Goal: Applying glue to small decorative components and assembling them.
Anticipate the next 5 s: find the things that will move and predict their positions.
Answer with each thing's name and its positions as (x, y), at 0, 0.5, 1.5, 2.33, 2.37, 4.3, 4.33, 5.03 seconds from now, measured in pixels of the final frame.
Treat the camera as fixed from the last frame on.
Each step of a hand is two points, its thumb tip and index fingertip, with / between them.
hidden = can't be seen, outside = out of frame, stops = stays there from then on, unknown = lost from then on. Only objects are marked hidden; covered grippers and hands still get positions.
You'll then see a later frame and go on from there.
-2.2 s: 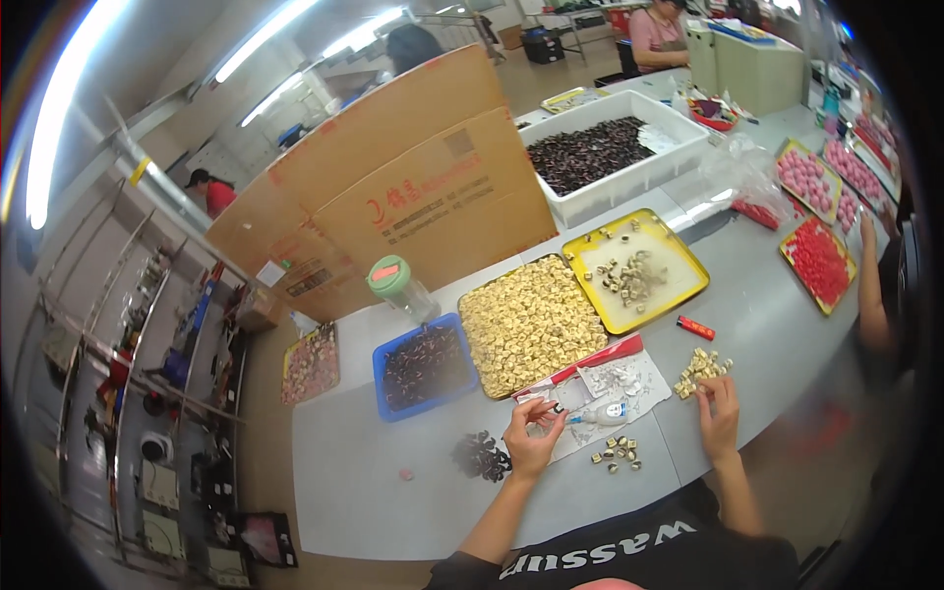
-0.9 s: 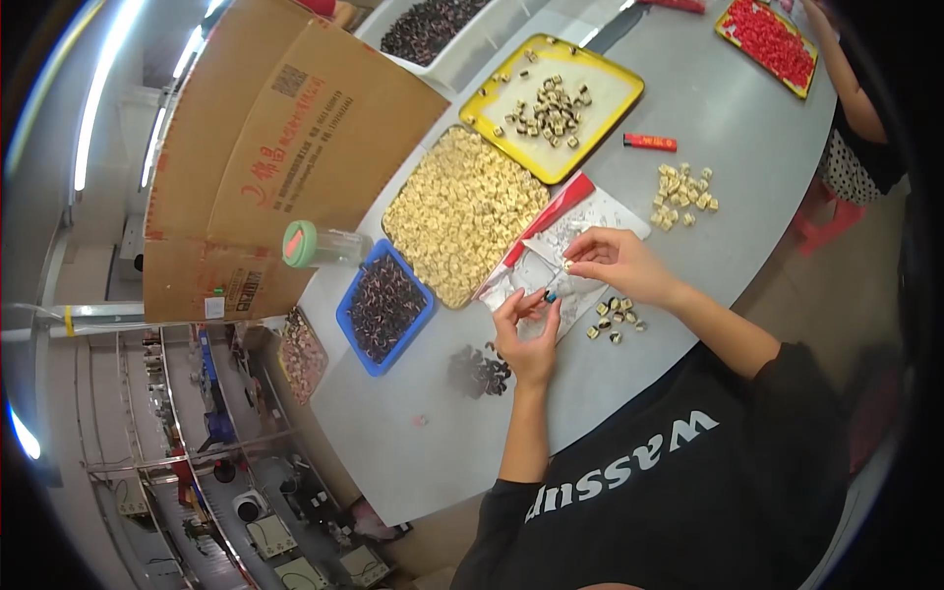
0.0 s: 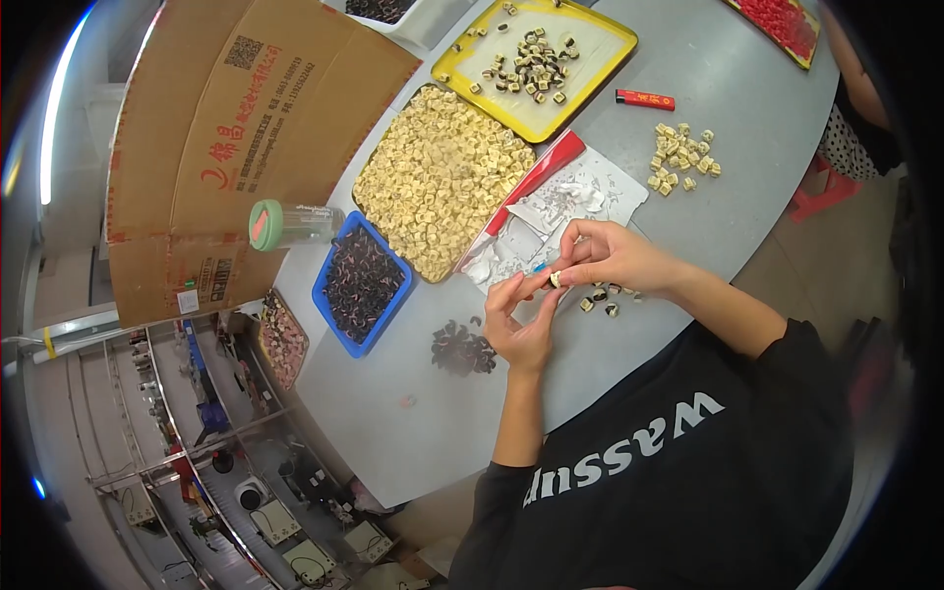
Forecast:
small pale yellow cube: (556, 279) (567, 285) (581, 310) (591, 326) (590, 326) (580, 304) stops
small black curved piece: (552, 282) (562, 288) (575, 313) (586, 328) (585, 329) hidden hidden (572, 311)
left hand: (559, 287)/(516, 275) (570, 292)/(531, 275) (585, 316)/(570, 301) (596, 325)/(582, 313) (596, 326)/(582, 313) (572, 316)/(591, 287) (576, 315)/(587, 286) (588, 313)/(567, 298)
right hand: (566, 280)/(568, 265) (576, 282)/(581, 257) (591, 311)/(598, 268) (599, 329)/(605, 284) (599, 330)/(605, 284) (600, 300)/(588, 282) (606, 291)/(594, 272) (596, 305)/(584, 287)

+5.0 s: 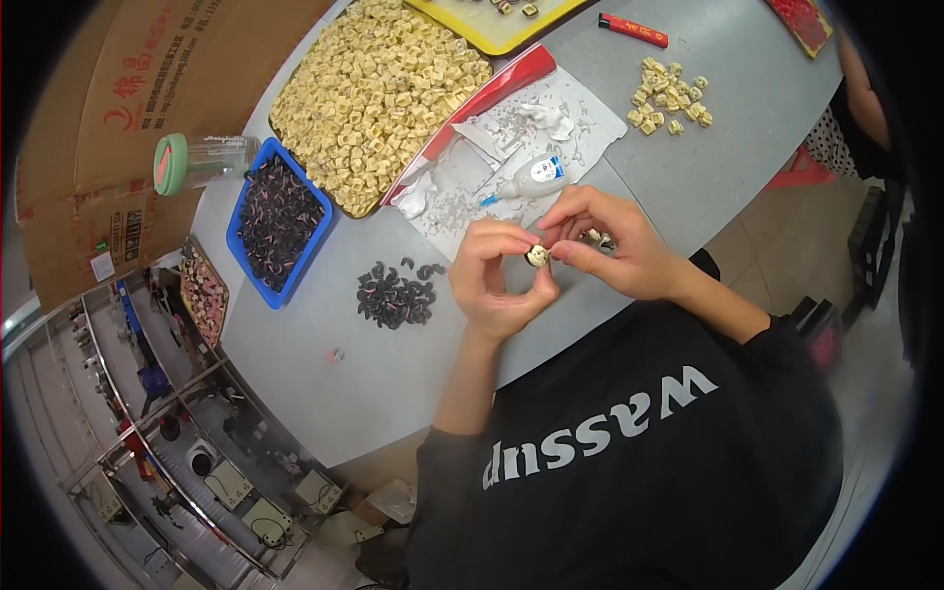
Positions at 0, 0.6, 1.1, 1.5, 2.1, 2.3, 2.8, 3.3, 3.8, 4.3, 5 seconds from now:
small pale yellow cube: (538, 255) (546, 258) (554, 237) hidden hidden hidden hidden hidden hidden hidden hidden
bunch of black-and-yellow assembled cubes: (597, 239) (597, 239) (597, 239) (597, 239) (539, 267) hidden hidden hidden hidden (567, 249) (569, 249)
left hand: (547, 261)/(524, 242) (553, 258)/(534, 252) (559, 246)/(557, 229) (519, 223)/(518, 212) (505, 212)/(500, 203) (502, 207)/(500, 199) (503, 210)/(505, 201) (506, 209)/(509, 201) (517, 211)/(519, 203) (521, 213)/(524, 204) (527, 212)/(529, 204)
right hand: (560, 253)/(546, 231) (576, 246)/(562, 226) (607, 205)/(607, 181) (563, 262)/(569, 198) (544, 245)/(539, 228) (548, 242)/(545, 225) (545, 261)/(550, 242) (560, 247)/(568, 226) (561, 241)/(571, 223) (566, 234)/(572, 218) (568, 237)/(580, 221)

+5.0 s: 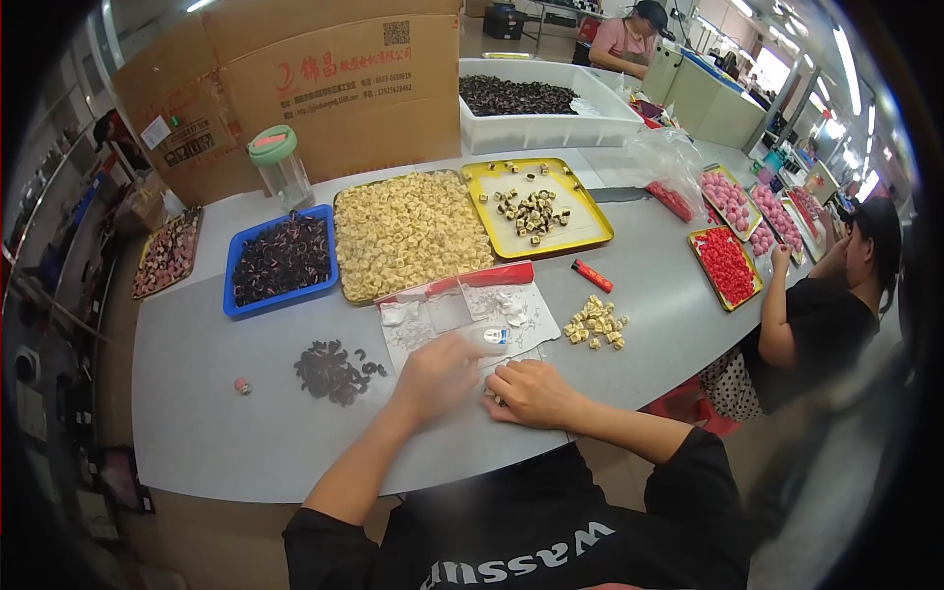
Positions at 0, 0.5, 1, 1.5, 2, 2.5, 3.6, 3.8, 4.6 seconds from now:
bunch of black-and-yellow assembled cubes: (493, 394) (499, 398) hidden hidden hidden (493, 414) (499, 419) (501, 420) (520, 384)
right hand: (488, 402)/(502, 391) (489, 404)/(505, 391) (486, 403)/(503, 389) (485, 405)/(503, 390) (485, 413)/(497, 401) (489, 422)/(502, 405) (493, 427)/(502, 412) (492, 427)/(503, 413) (509, 391)/(517, 376)

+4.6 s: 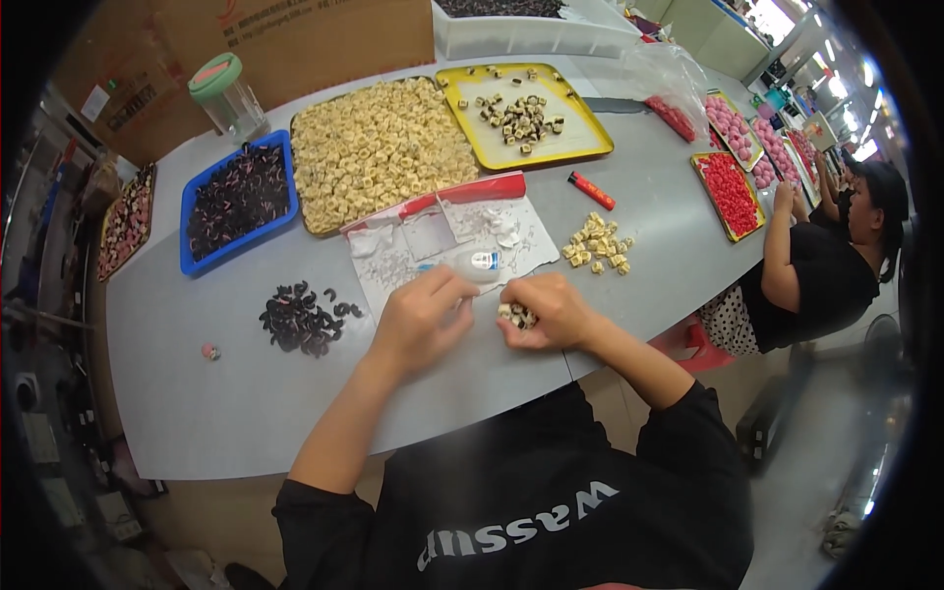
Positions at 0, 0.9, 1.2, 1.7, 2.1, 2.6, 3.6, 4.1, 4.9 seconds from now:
small glue bottle with blue nozzle: (472, 264) (472, 264) (472, 264) (472, 264) (472, 264) (472, 264) (472, 264) (470, 269) (484, 231)
bunch of black-and-yellow assembled cubes: (516, 314) (524, 113) hidden hidden hidden hidden hidden hidden hidden
single black-and-yellow assembled cube: hidden (547, 325) (547, 325) (532, 180) (518, 99) hidden hidden hidden hidden
left hand: (462, 302)/(469, 293) (462, 301)/(469, 290) (474, 310)/(476, 297) (474, 286)/(469, 281) (470, 288)/(457, 286) (380, 258)/(389, 256) (219, 338)/(205, 317) (224, 346)/(212, 335) (246, 327)/(226, 311)
right hand: (504, 323)/(513, 306) (543, 96)/(548, 92) (550, 336)/(541, 306) (533, 192)/(537, 184) (520, 112)/(520, 100) (551, 180)/(551, 168) (517, 230)/(516, 207) (495, 279)/(489, 252) (500, 248)/(502, 219)

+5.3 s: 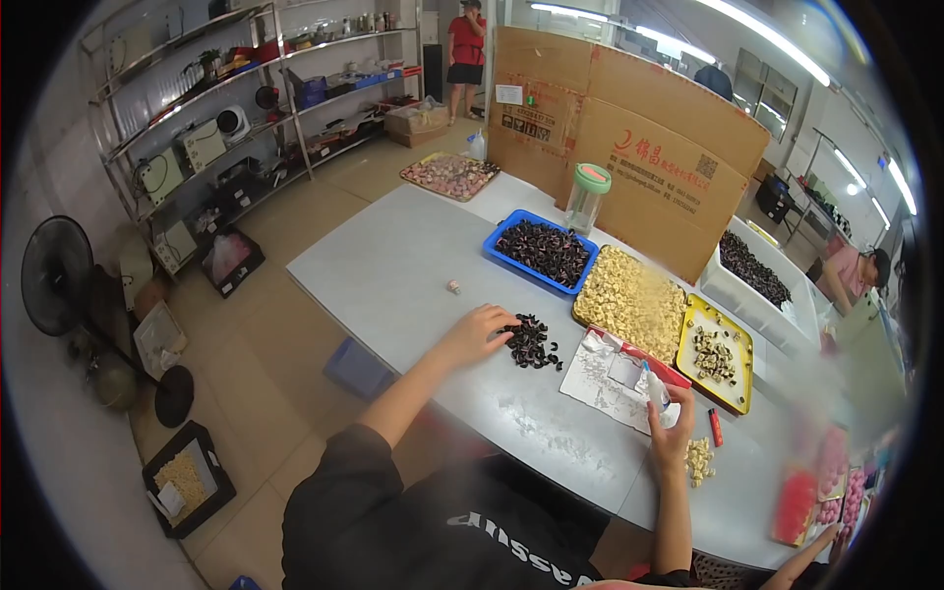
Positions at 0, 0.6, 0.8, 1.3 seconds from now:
left hand: (511, 337)/(516, 324) (501, 328)/(504, 319) (501, 328)/(502, 320) (496, 322)/(499, 315)

